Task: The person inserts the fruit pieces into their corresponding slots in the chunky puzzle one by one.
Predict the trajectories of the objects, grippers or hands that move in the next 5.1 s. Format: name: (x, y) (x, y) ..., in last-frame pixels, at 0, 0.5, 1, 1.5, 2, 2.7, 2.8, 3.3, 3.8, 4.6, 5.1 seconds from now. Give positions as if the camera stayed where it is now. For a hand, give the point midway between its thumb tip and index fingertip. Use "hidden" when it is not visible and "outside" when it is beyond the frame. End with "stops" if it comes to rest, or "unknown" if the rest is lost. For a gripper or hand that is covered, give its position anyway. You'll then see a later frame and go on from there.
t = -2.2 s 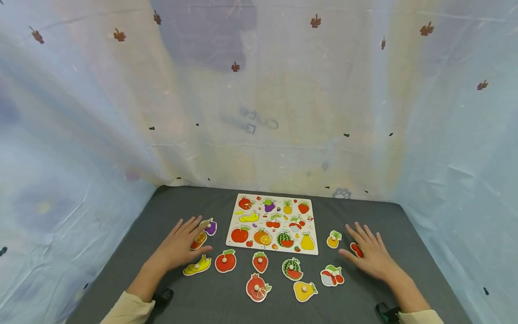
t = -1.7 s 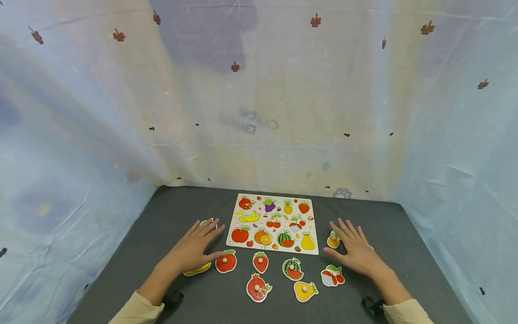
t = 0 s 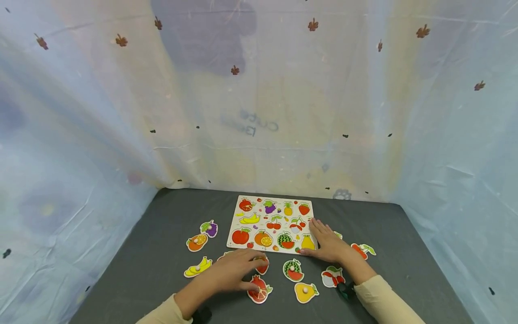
red pomegranate puzzle piece: (258, 291) (258, 291) (258, 291) (259, 290) (261, 286) (256, 250) (255, 245) (245, 233) (244, 220) (246, 209) (245, 207)
left hand: (261, 279) (260, 289) (257, 293) (255, 292) (257, 286) (252, 250) (251, 246) (242, 233) (241, 223) (242, 211) (240, 207)

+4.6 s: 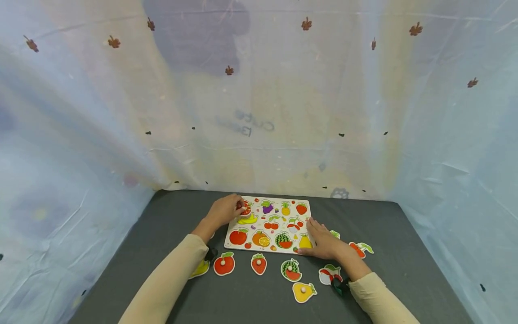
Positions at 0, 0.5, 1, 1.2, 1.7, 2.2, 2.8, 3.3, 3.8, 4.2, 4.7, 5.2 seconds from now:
left hand: (239, 211) (237, 208) (238, 206) (239, 205) (239, 205) (239, 205) (240, 206) (240, 206) (237, 206) (232, 209) (224, 213) (215, 218)

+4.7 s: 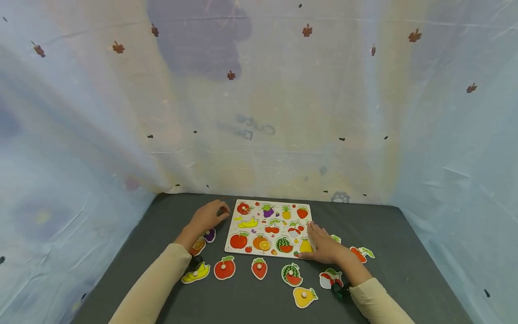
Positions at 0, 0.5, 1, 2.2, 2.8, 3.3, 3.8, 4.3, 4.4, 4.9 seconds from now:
purple grape puzzle piece: (210, 235) (210, 235) (210, 235) (209, 234) (209, 234) (210, 234) (213, 230) (223, 226) (225, 224) (235, 219)
left hand: (225, 216) (215, 221) (209, 226) (202, 236) (203, 236) (203, 235) (208, 232) (218, 227) (221, 226) (231, 222)

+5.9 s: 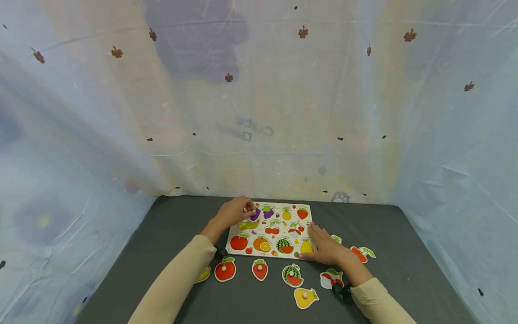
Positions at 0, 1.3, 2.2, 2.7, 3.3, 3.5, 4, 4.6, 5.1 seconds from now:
purple grape puzzle piece: (254, 213) (268, 212) stops
left hand: (251, 215) (264, 211) (265, 212) (265, 212) (265, 212) (265, 212) (263, 215) (252, 219) (244, 224)

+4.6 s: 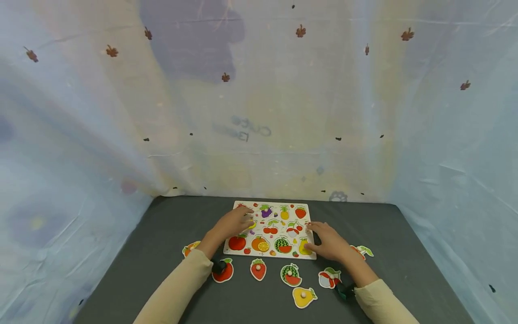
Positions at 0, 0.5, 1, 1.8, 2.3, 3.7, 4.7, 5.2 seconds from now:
yellow pineapple puzzle piece: hidden (330, 244) (330, 244) (330, 245) (330, 244) (305, 226) (294, 215) (290, 215)
left hand: (251, 219) (242, 224) (235, 235) (234, 240) stops
right hand: (303, 238) (319, 234) (333, 239) (330, 248) (330, 247) (304, 227) (293, 217) (289, 216)

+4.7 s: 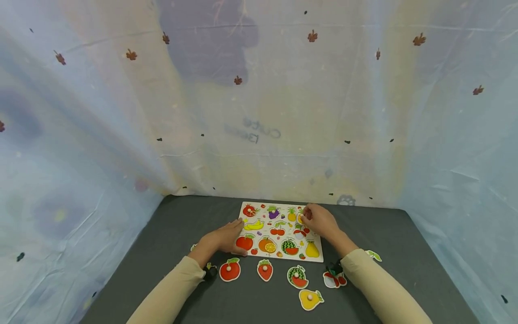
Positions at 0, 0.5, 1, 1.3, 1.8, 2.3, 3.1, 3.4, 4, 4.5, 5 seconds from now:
yellow pineapple puzzle piece: (302, 217) (298, 217) (294, 215) stops
right hand: (300, 219) (296, 218) (292, 218) (290, 216) (289, 216) (289, 217) (291, 219) (288, 223) (277, 240) (267, 256) (261, 268)

